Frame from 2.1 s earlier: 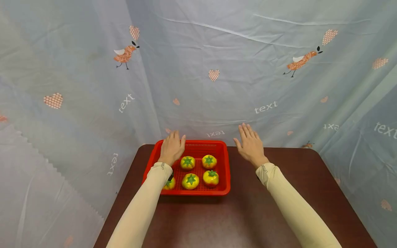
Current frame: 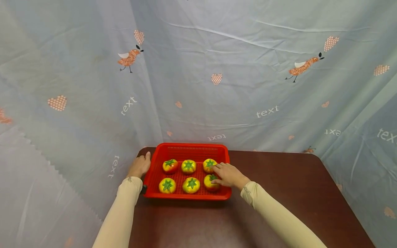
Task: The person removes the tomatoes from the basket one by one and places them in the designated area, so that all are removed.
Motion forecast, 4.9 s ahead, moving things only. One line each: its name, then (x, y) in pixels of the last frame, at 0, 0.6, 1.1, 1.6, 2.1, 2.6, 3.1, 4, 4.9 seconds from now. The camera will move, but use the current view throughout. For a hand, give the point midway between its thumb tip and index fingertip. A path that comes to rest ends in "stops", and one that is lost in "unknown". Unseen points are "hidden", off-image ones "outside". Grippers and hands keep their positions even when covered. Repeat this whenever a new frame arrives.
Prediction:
yellow-red tomato: (212, 183) (212, 183) (212, 183) (212, 183) (209, 183) (210, 183) (211, 171) (217, 161) (228, 152)
left hand: (139, 154) (142, 158) (146, 160) stops
right hand: (203, 175) (202, 180) (202, 183) (201, 183) (200, 183) (200, 183) (201, 172) (207, 161) (218, 152)

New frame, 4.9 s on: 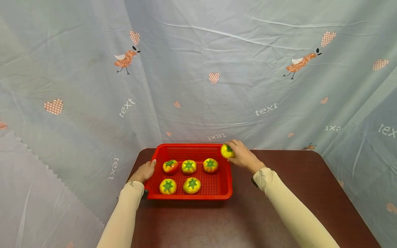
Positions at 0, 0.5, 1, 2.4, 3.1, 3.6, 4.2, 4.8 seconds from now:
yellow-red tomato: (228, 151) (236, 148) (244, 145) (249, 154) (243, 160) (243, 163) (243, 167) (243, 168)
right hand: (218, 151) (226, 147) (234, 143) (240, 152) (234, 159) (234, 162) (234, 166) (234, 168)

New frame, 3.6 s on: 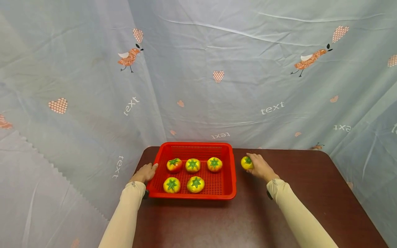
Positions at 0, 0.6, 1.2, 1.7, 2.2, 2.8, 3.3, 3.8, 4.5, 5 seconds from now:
right hand: (238, 161) (238, 165) (238, 167) (239, 168) (238, 167) (238, 166) (234, 157) (231, 149) (221, 148) (211, 148)

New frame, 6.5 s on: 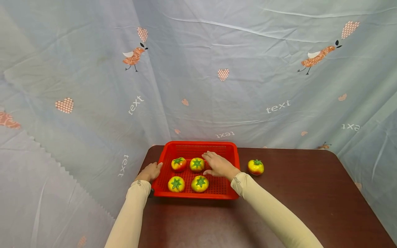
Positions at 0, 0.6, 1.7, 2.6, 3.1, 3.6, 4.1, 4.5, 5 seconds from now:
yellow tomato: (200, 184) (200, 184) (199, 185) (199, 175) (203, 168) (210, 163) (218, 156) (227, 152) (238, 149)
right hand: (195, 164) (191, 172) (189, 184) (190, 173) (193, 165) (200, 160) (208, 154) (217, 149) (228, 145)

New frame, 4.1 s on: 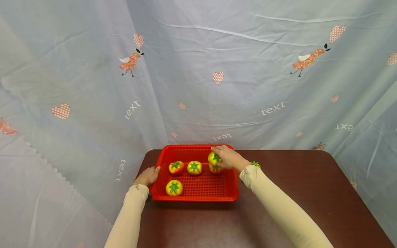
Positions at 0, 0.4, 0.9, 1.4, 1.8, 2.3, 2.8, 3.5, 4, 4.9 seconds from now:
yellow tomato: (215, 158) (223, 154) (235, 150) (251, 149) (262, 149) (269, 161) (272, 169) stops
right hand: (205, 156) (214, 152) (225, 147) (241, 147) (252, 147) (259, 158) (262, 166) stops

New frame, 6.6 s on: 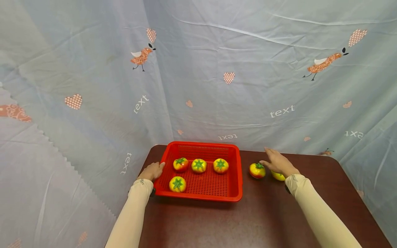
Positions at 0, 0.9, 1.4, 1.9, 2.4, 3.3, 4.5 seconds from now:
right hand: (253, 154) (233, 149) (224, 148) (209, 151) (200, 155) (180, 168) (166, 182)

